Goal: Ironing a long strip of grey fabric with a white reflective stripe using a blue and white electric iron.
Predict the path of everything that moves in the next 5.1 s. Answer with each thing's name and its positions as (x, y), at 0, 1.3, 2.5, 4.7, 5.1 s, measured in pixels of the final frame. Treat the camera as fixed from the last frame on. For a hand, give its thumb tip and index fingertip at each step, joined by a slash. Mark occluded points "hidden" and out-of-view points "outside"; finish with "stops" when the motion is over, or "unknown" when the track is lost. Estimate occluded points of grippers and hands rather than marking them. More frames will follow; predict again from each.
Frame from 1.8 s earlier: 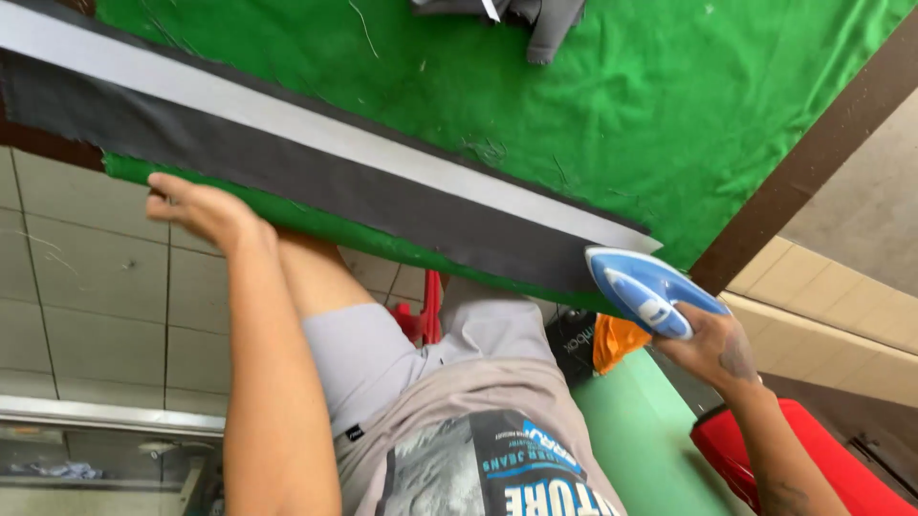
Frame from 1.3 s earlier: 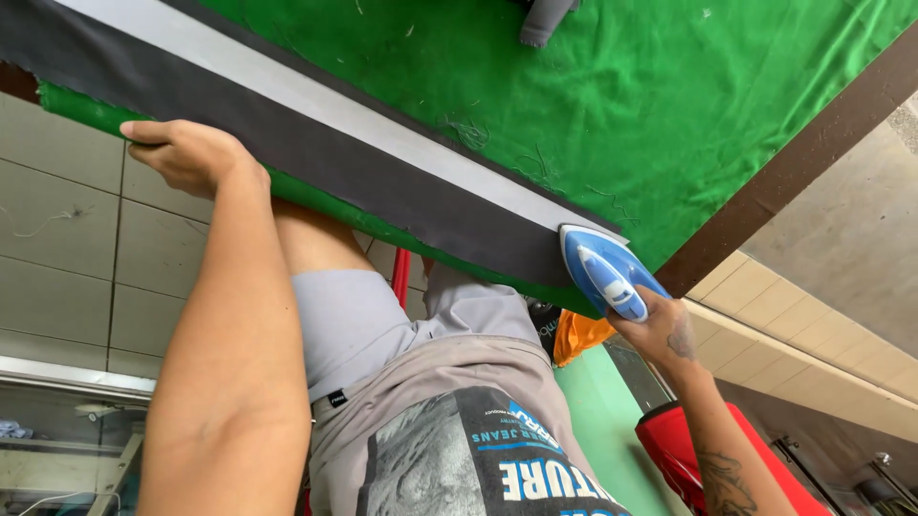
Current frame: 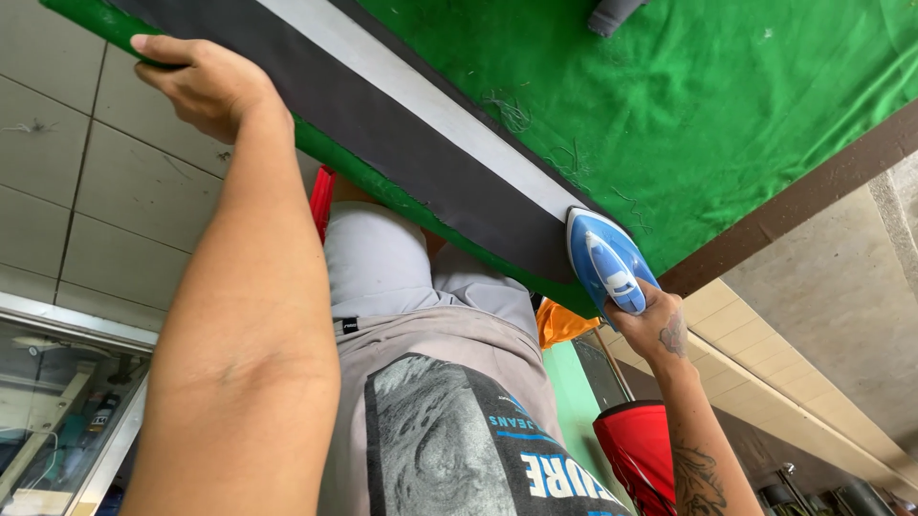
blue and white electric iron: (610, 265) (560, 221) (534, 201) (470, 168) (445, 154)
left hand: (132, 54)/(174, 44) (130, 51)/(181, 53) (259, 69)/(242, 74) unknown
right hand: (608, 306)/(614, 300) (565, 264)/(580, 271) (532, 252)/(556, 247) (484, 208)/(506, 217) (458, 193)/(482, 203)

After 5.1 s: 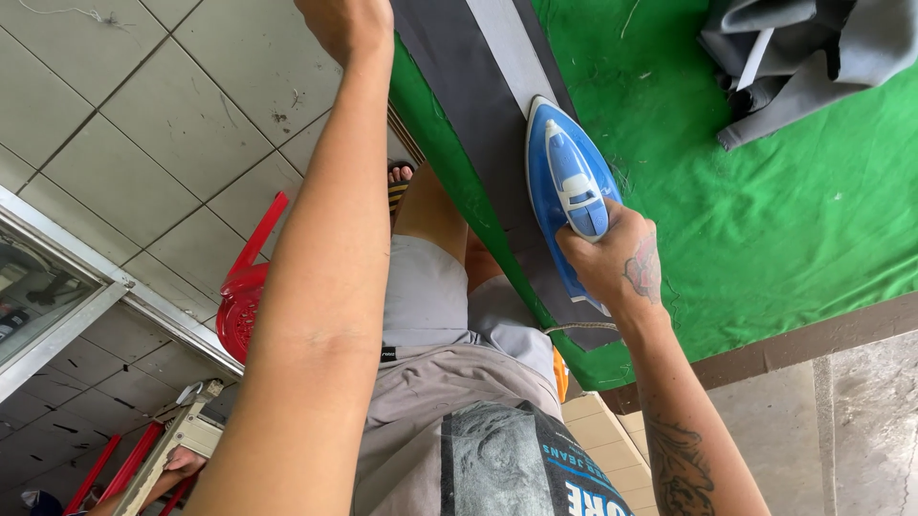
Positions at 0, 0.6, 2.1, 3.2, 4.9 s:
blue and white electric iron: (572, 193) (561, 160) (499, 19) (678, 486) (606, 201)
long grey fabric strip with white stripe: (485, 79) (485, 79) (485, 79) (454, 104) (514, 106)
left hand: outside outside outside (634, 293)/(632, 303) unknown
right hand: (569, 231)/(590, 247) (557, 202)/(580, 217) (504, 77)/(528, 83) (676, 495)/(671, 512) (604, 241)/(613, 240)

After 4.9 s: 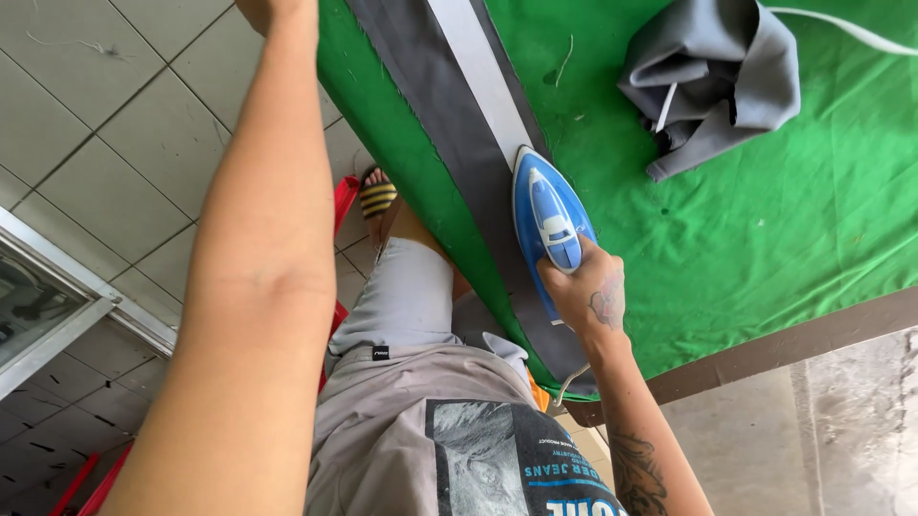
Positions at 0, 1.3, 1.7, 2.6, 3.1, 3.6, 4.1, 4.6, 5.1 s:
blue and white electric iron: (552, 229) (426, 1) outside outside (420, 0) (441, 15) (517, 96) (422, 12) outside
right hand: (550, 265)/(560, 265) (442, 51)/(463, 54) (437, 45)/(451, 49) (439, 45)/(448, 54) (439, 44)/(451, 50) (450, 54)/(468, 68) (508, 121)/(527, 140) (419, 28)/(454, 61) outside

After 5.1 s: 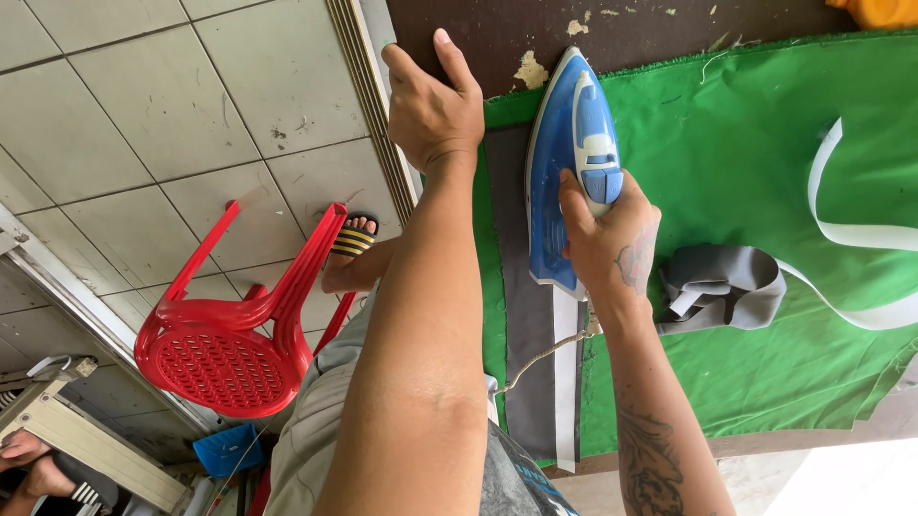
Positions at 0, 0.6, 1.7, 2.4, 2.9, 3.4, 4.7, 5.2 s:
blue and white electric iron: (574, 165) (617, 238) (570, 196) (566, 255) (569, 143) (554, 272) (563, 427) (558, 419)
red plastic stool: (229, 341) (229, 341) (229, 341) (229, 341) (229, 341) (231, 308) (347, 265) (358, 253)
left hand: (440, 35)/(412, 62) (440, 45)/(404, 56) (445, 41)/(414, 61) (443, 39)/(416, 59) (386, 304)/(377, 281) (383, 342)/(377, 311) (365, 316)/(366, 308) (529, 143)/(520, 130)
right hand: (566, 173)/(586, 209) (612, 249)/(616, 289) (561, 201)/(573, 233) (551, 263)/(564, 290) (561, 146)/(560, 185) (543, 275)/(549, 311) (548, 445)/(561, 432) (554, 426)/(576, 421)

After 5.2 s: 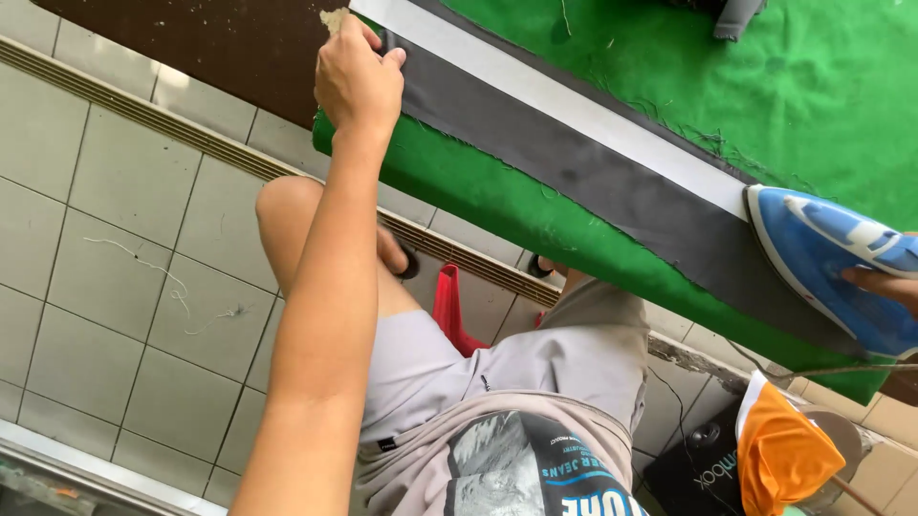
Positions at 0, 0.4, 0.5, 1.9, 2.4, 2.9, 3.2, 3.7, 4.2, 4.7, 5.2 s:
blue and white electric iron: (839, 265) (787, 244) (770, 241) (649, 182) (731, 204) (807, 252) (890, 287) (905, 461) (843, 439) stops
long grey fabric strip with white stripe: (602, 175) (604, 170) (601, 171) (590, 167) (618, 172) (624, 175) (617, 177) (577, 166) (571, 169) (577, 169) (590, 196)
left hand: (399, 54)/(373, 49) (407, 26)/(378, 16) (413, 25)/(389, 5) (502, 87)/(495, 76) (568, 113)/(505, 149) (564, 113)/(517, 150) (556, 122)/(535, 127) (425, 121)/(382, 98) (709, 215)/(721, 190) (706, 216)/(740, 190) (739, 250)/(742, 227)
right hand: (844, 275)/(867, 244) (785, 255)/(795, 242) (770, 254)/(774, 227) (646, 185)/(667, 192) (714, 188)/(738, 213) (801, 233)/(818, 259) (907, 256)/outside outside/(915, 510) (850, 453)/(848, 461) (845, 449)/(849, 464) (840, 458)/(843, 473)

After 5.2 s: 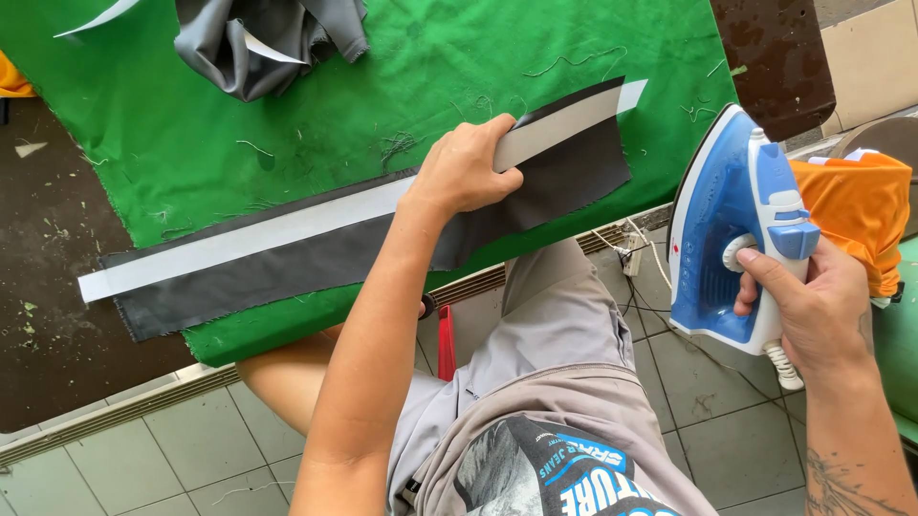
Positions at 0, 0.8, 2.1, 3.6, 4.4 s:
blue and white electric iron: (734, 229) (700, 223) (552, 194) (637, 173) (582, 199)
long grey fabric strip with white stripe: (394, 226) (395, 214) (385, 228) (345, 249) (345, 249)
left hand: (507, 173)/(499, 152) (525, 161)/(530, 117) (479, 225)/(482, 198) (465, 237)/(472, 222) (440, 244)/(449, 226)
right hand: (739, 252)/(756, 260) (700, 241)/(716, 251) (544, 189)/(573, 195) (659, 172)/(674, 162) (582, 210)/(594, 188)

